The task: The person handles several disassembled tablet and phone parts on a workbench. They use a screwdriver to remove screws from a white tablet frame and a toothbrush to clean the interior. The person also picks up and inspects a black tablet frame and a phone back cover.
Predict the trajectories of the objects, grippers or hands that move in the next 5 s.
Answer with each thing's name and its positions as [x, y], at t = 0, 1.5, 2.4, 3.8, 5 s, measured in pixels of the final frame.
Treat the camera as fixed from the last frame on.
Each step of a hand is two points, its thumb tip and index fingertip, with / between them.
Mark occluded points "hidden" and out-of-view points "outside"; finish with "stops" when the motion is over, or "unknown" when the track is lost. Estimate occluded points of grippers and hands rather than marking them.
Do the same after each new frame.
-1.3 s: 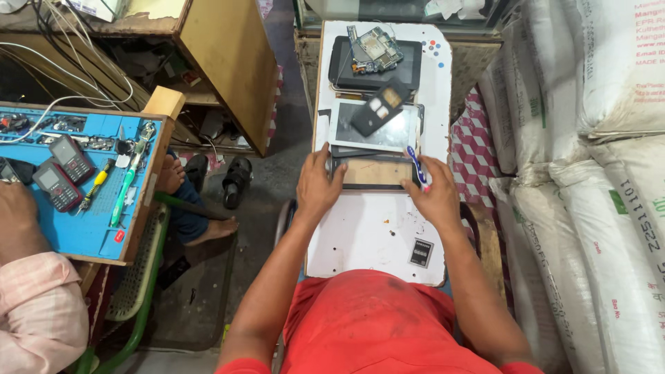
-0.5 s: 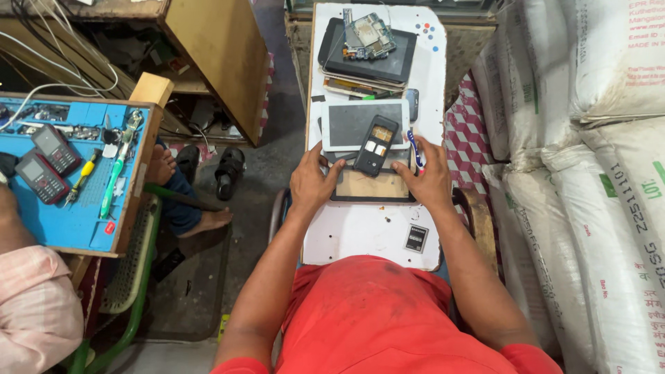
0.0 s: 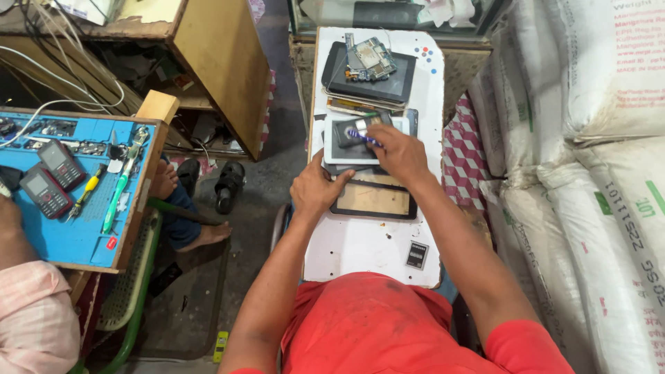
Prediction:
black keypad phone: [359, 131] [361, 243] stops
pink and white toothbrush: [364, 137] [423, 191] [419, 160] [427, 208] [440, 193]
small phone battery: [417, 255] [404, 181] [399, 148] [408, 204] [409, 185]
black tablet frame: [374, 198] [359, 189] [361, 181] [366, 201] [376, 183]
left hand: [353, 176]/[319, 152] [336, 177]/[321, 169] [338, 165]/[315, 147] [335, 197]/[323, 192] [342, 193]/[331, 172]
right hand: [371, 146]/[368, 135] [401, 193]/[404, 186] [398, 160]/[402, 156] [405, 210]/[412, 210] [414, 194]/[415, 193]

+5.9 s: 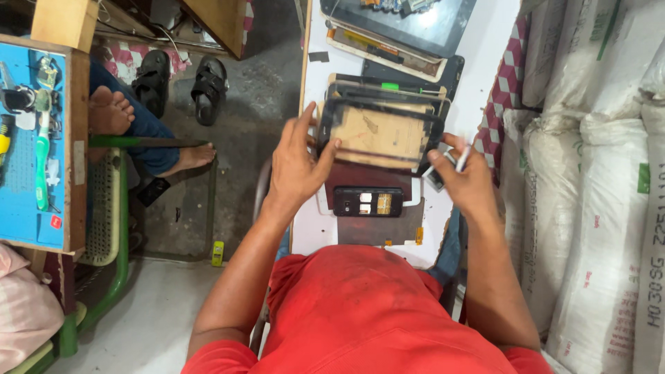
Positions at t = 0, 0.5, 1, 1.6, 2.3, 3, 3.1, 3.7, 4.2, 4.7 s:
pink and white toothbrush: [461, 160] [456, 143] [469, 149] [507, 207] [486, 252] [489, 165] [493, 158] [496, 148] [489, 175] [473, 169]
small phone battery: [439, 173] [434, 161] [446, 156] [477, 219] [460, 277] [449, 187] [452, 183] [448, 195] [448, 220] [431, 226]
green and black screwdriver: [393, 87] [393, 87] [393, 87] [393, 87] [442, 258] [452, 151] [453, 146] [458, 125] [452, 159] [437, 151]
black tablet frame: [376, 135] [375, 153] [388, 135] [381, 153] [387, 171] [389, 148] [390, 144] [394, 142] [364, 205] [370, 196]
black tablet touch panel: [387, 104] [388, 117] [392, 118] [391, 112] stops
left hand: [337, 142]/[311, 104] [344, 151]/[322, 119] [350, 144]/[334, 101] [341, 180]/[325, 150] [337, 193]/[336, 189] [359, 180]/[346, 140] [360, 181]/[345, 136] [366, 177]/[355, 119] [333, 210]/[332, 144] [346, 211]/[346, 141]
right hand: [435, 153]/[440, 138] [427, 146]/[443, 125] [432, 141]/[447, 127] [458, 202]/[465, 194] [448, 263]/[449, 253] [453, 161]/[455, 155] [457, 157]/[459, 150] [459, 144]/[460, 140] [454, 172]/[450, 167] [438, 170]/[434, 154]

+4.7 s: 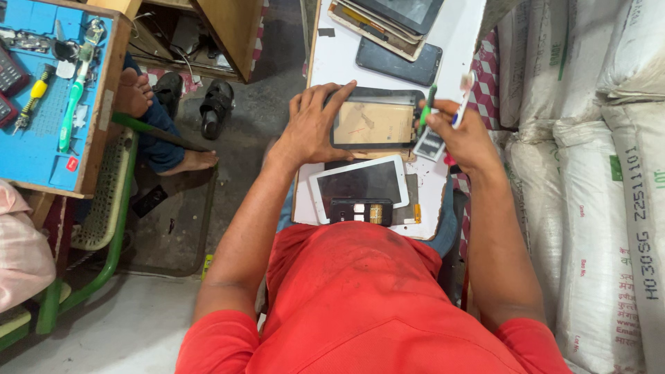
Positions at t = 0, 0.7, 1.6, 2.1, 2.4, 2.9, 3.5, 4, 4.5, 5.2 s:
black keypad phone: [361, 212] [361, 212] [361, 212] [361, 212] [361, 212] [363, 203] [355, 183] [372, 195] [365, 177] [372, 177]
pink and white toothbrush: [458, 116] [440, 179] [454, 200] [433, 170] [448, 206] [442, 224] [470, 167] [411, 161] [422, 190] [437, 188]
small phone battery: [429, 145] [384, 126] stops
green and black screwdriver: [426, 111] [433, 182] [445, 199] [423, 170] [436, 193] [433, 219] [453, 161] [397, 161] [404, 182] [417, 175]
white-framed tablet screen: [359, 187] [363, 184] [376, 200] [371, 194] [380, 199] stops
black phone back cover: [345, 163] [345, 163] [345, 163] [377, 167] [387, 182] [389, 202] [420, 206] [374, 200] [369, 177] [374, 177]
left hand: [348, 162]/[352, 84] [329, 195]/[318, 170] [337, 173]/[324, 162] [347, 173]/[339, 167] [352, 192]/[350, 172] [347, 214]/[353, 187] [349, 146]/[357, 137] [355, 161]/[369, 157] [357, 166]/[351, 134] [350, 166]/[355, 148]
right hand: [429, 120]/[424, 110] [420, 185]/[421, 178] [431, 196]/[436, 189] [406, 174]/[416, 158] [423, 186]/[437, 181] [421, 217]/[422, 211] [426, 170]/[429, 162] [374, 165]/[379, 156] [386, 189]/[389, 173] [399, 182]/[401, 168]

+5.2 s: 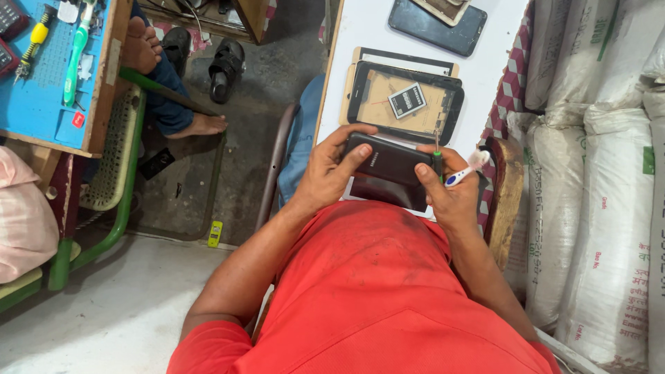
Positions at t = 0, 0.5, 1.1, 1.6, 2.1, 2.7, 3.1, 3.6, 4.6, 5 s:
black keypad phone: [389, 161] [380, 167] [389, 158] [421, 92] stops
pink and white toothbrush: [459, 176] [444, 193] [460, 159] [509, 122] [486, 195] [513, 135] [479, 173] [465, 181] [404, 155] [410, 165]
green and black screwdriver: [437, 161] [425, 187] [444, 151] [496, 120] [470, 192] [495, 130] [466, 174] [449, 170] [405, 146] [432, 150]
white-framed tablet screen: [387, 192] [387, 192] [387, 192] [387, 192] [403, 188] [421, 45] [431, 52] [429, 42] stops
left hand: [367, 146]/[374, 128] [352, 147]/[366, 143] [367, 149]/[364, 141] [337, 166]/[332, 149] [367, 179]/[353, 160] [380, 19]/[372, 14] [390, 67]/[373, 23] [376, 107]/[362, 76] [364, 162]/[374, 158] [392, 187]/[381, 181]
right hand: [418, 168]/[421, 152] [390, 200]/[401, 167] [422, 153]/[420, 148] [475, 115]/[477, 113] [445, 191]/[458, 185] [473, 128]/[478, 114] [450, 175]/[460, 163] [437, 176]/[438, 174] [422, 135]/[418, 127] [469, 154]/[463, 116]

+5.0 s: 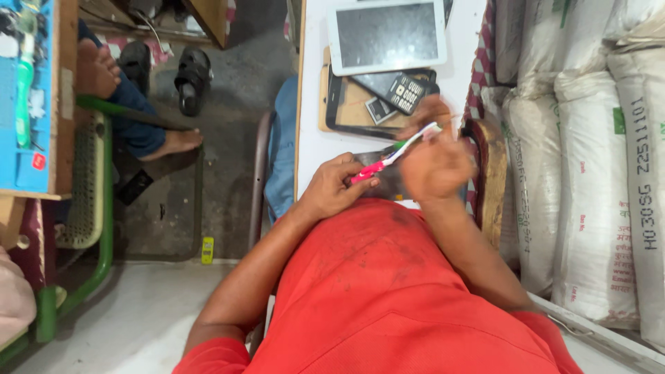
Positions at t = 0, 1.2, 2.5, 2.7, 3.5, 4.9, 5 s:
pink and white toothbrush: [390, 159] [388, 127] stops
green and black screwdriver: [407, 143] [501, 141] [476, 123] [477, 125] [463, 129] stops
white work board: [384, 88] [384, 88] [391, 46] [397, 54] [401, 51] [401, 41] [403, 45]
left hand: [374, 184]/[361, 179] [302, 129]/[287, 122] [306, 84]/[303, 99] [308, 87]/[300, 104] [308, 87]/[302, 97] [302, 93]/[294, 114] [303, 91]/[296, 106]
right hand: [444, 143]/[433, 105] [495, 125]/[490, 119] [462, 111]/[456, 115] [462, 117]/[457, 119] [451, 119]/[447, 119] [461, 118]/[465, 105] [458, 117]/[463, 105]

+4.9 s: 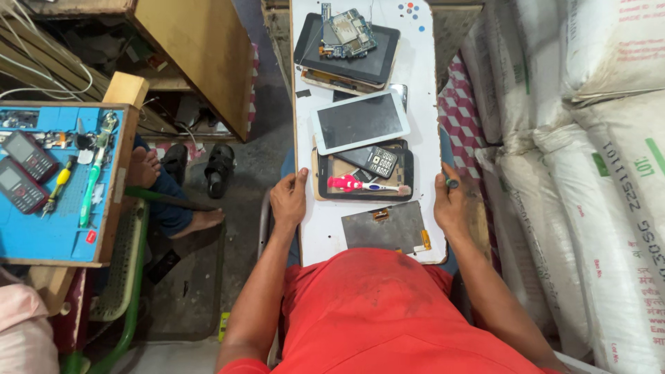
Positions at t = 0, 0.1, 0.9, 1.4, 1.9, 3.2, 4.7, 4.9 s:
green and black screwdriver: [451, 184] [449, 185] [450, 189] [459, 194] [458, 189] [447, 184] [416, 216] [422, 214]
white work board: [367, 127] [368, 129] [370, 131] [374, 129] [377, 131] [373, 142] [371, 170] [371, 170]
left hand: [305, 171]/[300, 188] [305, 169]/[301, 181] [306, 169]/[304, 177] [305, 168]/[296, 184] [306, 165]/[298, 181] [300, 158]/[289, 159] [347, 205]/[354, 194] [360, 212]/[357, 202]
right hand: [440, 175]/[444, 164] [437, 174]/[442, 165] [437, 178]/[441, 167] [444, 180]/[452, 167] [445, 178]/[453, 164] [449, 187]/[451, 170] [387, 217]/[417, 187] [395, 214]/[403, 201]

